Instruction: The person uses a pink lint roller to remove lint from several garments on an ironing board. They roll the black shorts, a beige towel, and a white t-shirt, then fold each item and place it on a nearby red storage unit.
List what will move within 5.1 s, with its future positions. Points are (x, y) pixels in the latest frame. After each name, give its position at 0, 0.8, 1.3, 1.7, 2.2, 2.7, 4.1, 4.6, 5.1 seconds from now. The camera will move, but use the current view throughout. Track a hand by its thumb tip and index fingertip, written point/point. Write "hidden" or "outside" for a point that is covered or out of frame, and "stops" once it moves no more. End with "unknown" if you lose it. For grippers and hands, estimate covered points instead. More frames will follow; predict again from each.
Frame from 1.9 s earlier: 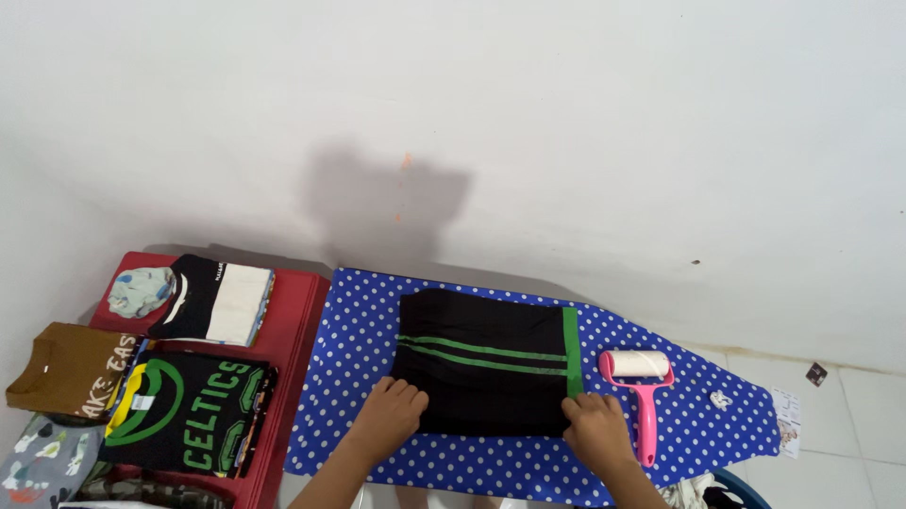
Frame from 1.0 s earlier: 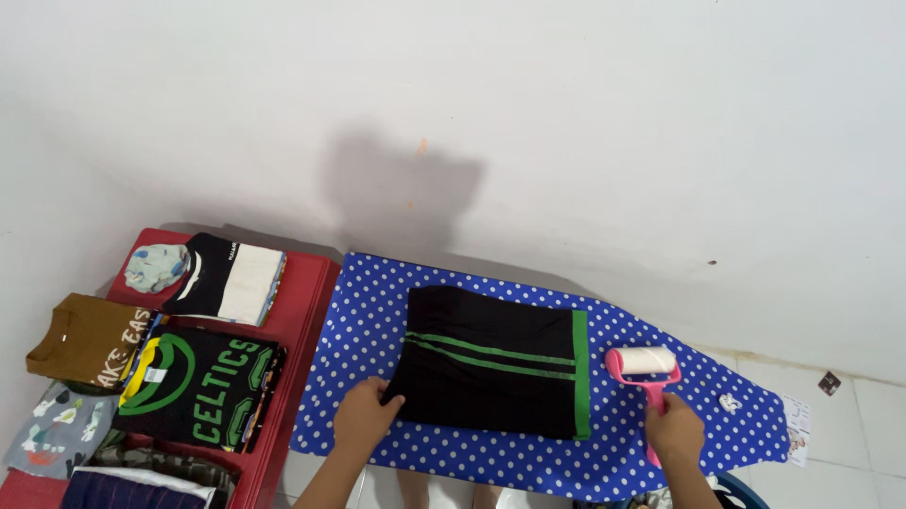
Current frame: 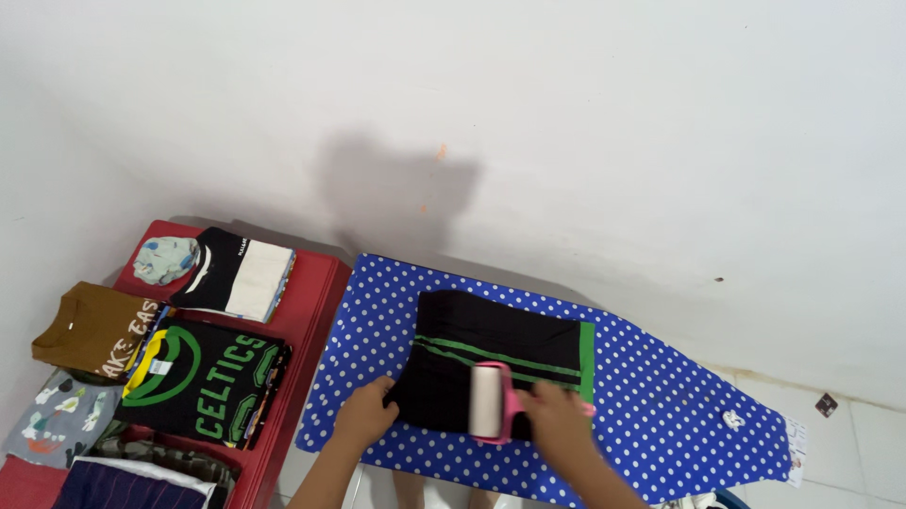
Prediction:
pink lint roller: (514, 403) (452, 394) (629, 405) (480, 320) (628, 354) (525, 370) (631, 333) (559, 337) (659, 391)
left hand: (392, 405)/(391, 386) (398, 405)/(403, 375) (399, 407)/(406, 375) (427, 368)/(435, 308) (417, 363)/(424, 311) (470, 425)/(459, 349) (471, 397)/(464, 316) (470, 398)/(463, 317) (537, 430)/(551, 371)
right hand: (533, 411)/(517, 395) (470, 401)/(456, 384) (644, 406)/(625, 386) (495, 324)/(483, 315) (640, 356)/(626, 348) (541, 382)/(531, 371) (650, 345)/(633, 326) (573, 346)/(563, 335) (649, 414)/(674, 401)

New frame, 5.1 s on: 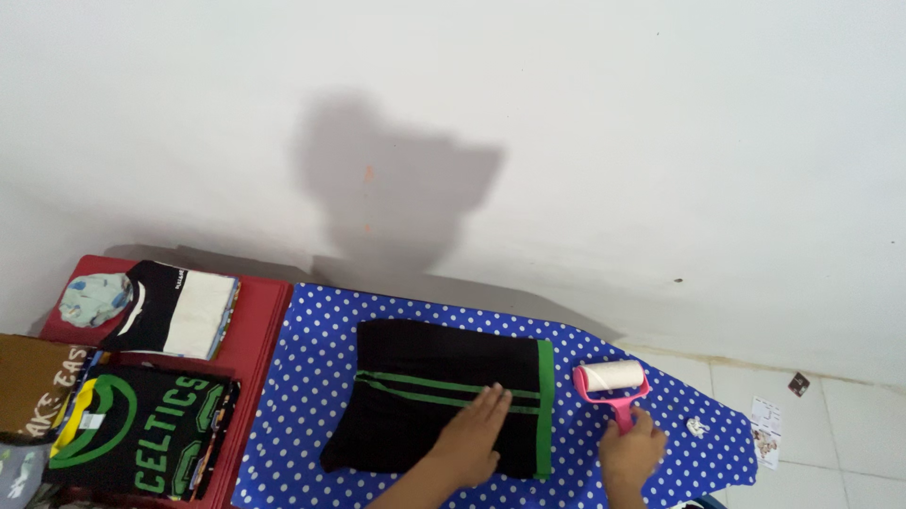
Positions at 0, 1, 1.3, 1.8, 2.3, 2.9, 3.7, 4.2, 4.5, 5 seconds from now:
black and green Celtics shorts: (446, 399) (417, 384) (414, 388) (414, 390) (405, 392) (405, 400) (405, 400) (422, 398) (361, 403) (135, 415)
pink lint roller: (620, 402) (598, 407) stops
left hand: (492, 455)/(505, 391) (374, 389)/(385, 370) (389, 399)/(395, 386) (359, 420)/(371, 362) (429, 421)/(455, 391) (441, 423)/(452, 383) (441, 459)/(438, 410) (394, 432)/(378, 424) (322, 434)/(335, 418) (137, 445)/(133, 429)
right hand: (613, 424)/(637, 409) (399, 399)/(419, 343) (375, 425)/(388, 376) (464, 465)/(464, 442) (438, 479)/(443, 459) (460, 477)/(459, 471) (428, 391)/(427, 351) (452, 424)/(462, 418) (398, 390)/(395, 374) (178, 371)/(175, 357)

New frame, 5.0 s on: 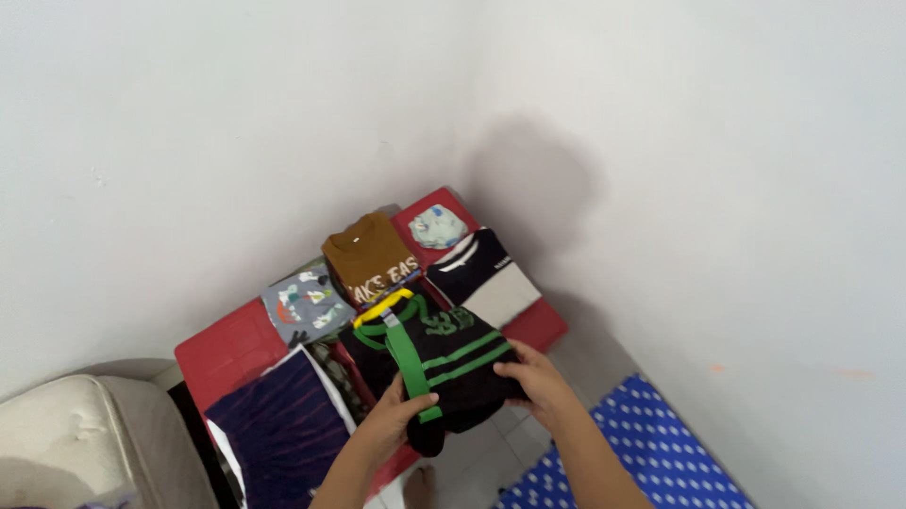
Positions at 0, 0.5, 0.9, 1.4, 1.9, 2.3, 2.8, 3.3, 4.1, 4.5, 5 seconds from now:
black and green Celtics shorts: (446, 368) (422, 348) (422, 344) (343, 323) (326, 418) (320, 417) (332, 417) stops
left hand: (437, 395)/(425, 366) (419, 385)/(407, 386) (421, 391)/(409, 381) (302, 350)/(307, 334) (304, 485)/(295, 465) (317, 464)/(276, 438) (474, 414)/(459, 368) outside outside outside outside
right hand: (497, 364)/(492, 344) (475, 363)/(477, 346) (474, 357)/(477, 339) (381, 304)/(381, 293) (381, 437)/(381, 416) (381, 437)/(388, 415) (534, 422)/(555, 397) outside outside outside outside

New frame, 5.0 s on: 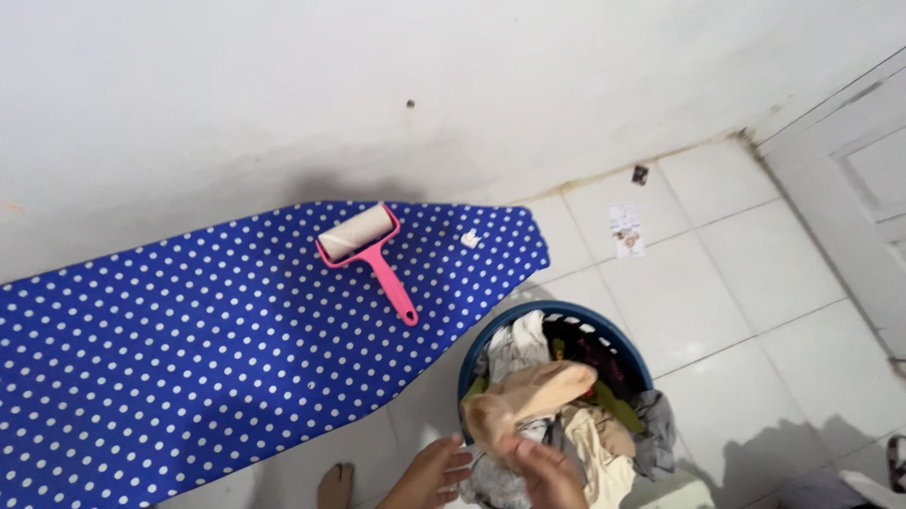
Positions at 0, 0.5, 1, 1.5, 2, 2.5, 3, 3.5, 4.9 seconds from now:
beige patterned shorts: (524, 403) (415, 445) outside outside outside (62, 399) outside (78, 316) outside
left hand: (457, 443)/(463, 445) (380, 468)/(402, 404) outside outside/(18, 406) (98, 374)/(142, 411) outside/(29, 319) (105, 252)/(172, 281) outside outside
right hand: (524, 442)/(509, 438) (489, 453)/(470, 414) (36, 492)/(31, 413) (144, 308)/(148, 269) outside (62, 281)/(41, 286) outside (386, 145)/(397, 128) outside

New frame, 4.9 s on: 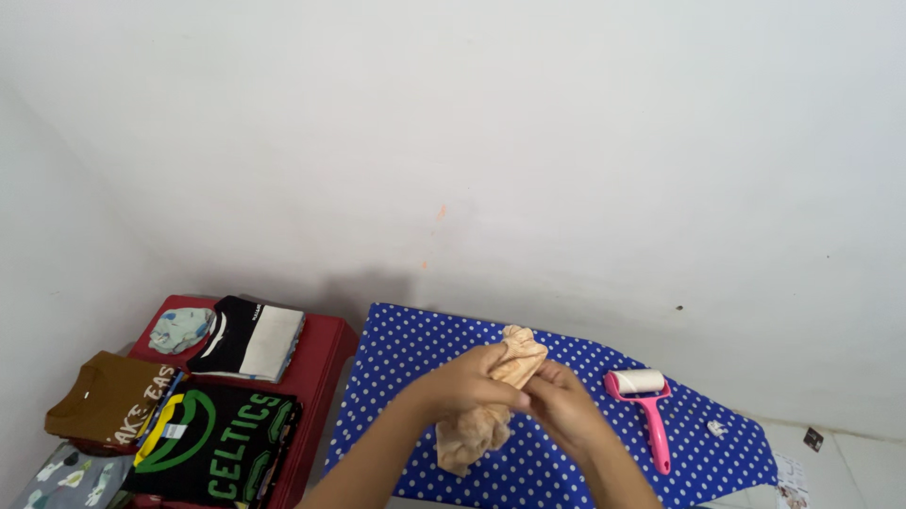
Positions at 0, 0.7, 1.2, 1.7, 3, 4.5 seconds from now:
beige patterned shorts: (488, 400) (547, 374) (524, 376) (513, 384) (607, 347) (486, 409)
left hand: (523, 399)/(526, 372) (614, 404)/(595, 400) (472, 324)/(477, 318) (558, 339)/(562, 328) (557, 273)/(573, 269) (390, 406)/(397, 417)
right hand: (521, 381)/(507, 375) (534, 339)/(496, 334) (563, 357)/(535, 345) (580, 301)/(547, 282) (670, 319)/(663, 307) (592, 435)/(583, 435)

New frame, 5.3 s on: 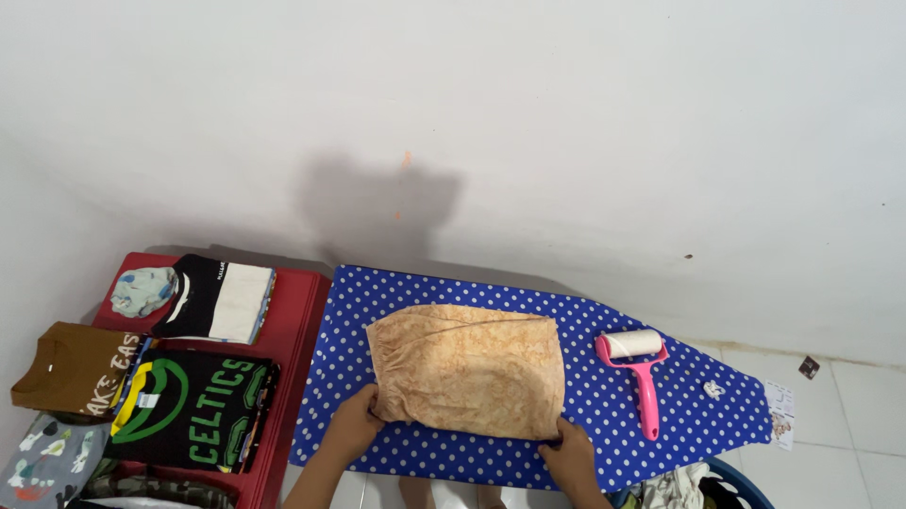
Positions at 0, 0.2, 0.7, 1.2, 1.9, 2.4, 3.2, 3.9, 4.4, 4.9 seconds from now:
beige patterned shorts: (467, 370) (469, 364) (514, 344) (496, 341) (471, 392) (469, 384) (469, 387) (474, 381) (469, 373) (467, 374)
left hand: (384, 419)/(385, 397) (383, 400)/(367, 350) (385, 311)/(390, 269) (392, 375)/(401, 368) (385, 354)/(355, 347) (377, 355)/(365, 331) (382, 351)/(370, 332) (413, 332)/(412, 327) (404, 310)/(402, 309) (451, 355)/(455, 334)
right hand: (541, 445)/(550, 431) (565, 414)/(561, 403) (658, 337)/(648, 329) (604, 392)/(601, 386) (560, 359)/(565, 347) (565, 357)/(568, 354) (559, 361)/(548, 351) (543, 339)/(541, 330) (546, 328)/(548, 328) (516, 349)/(520, 322)

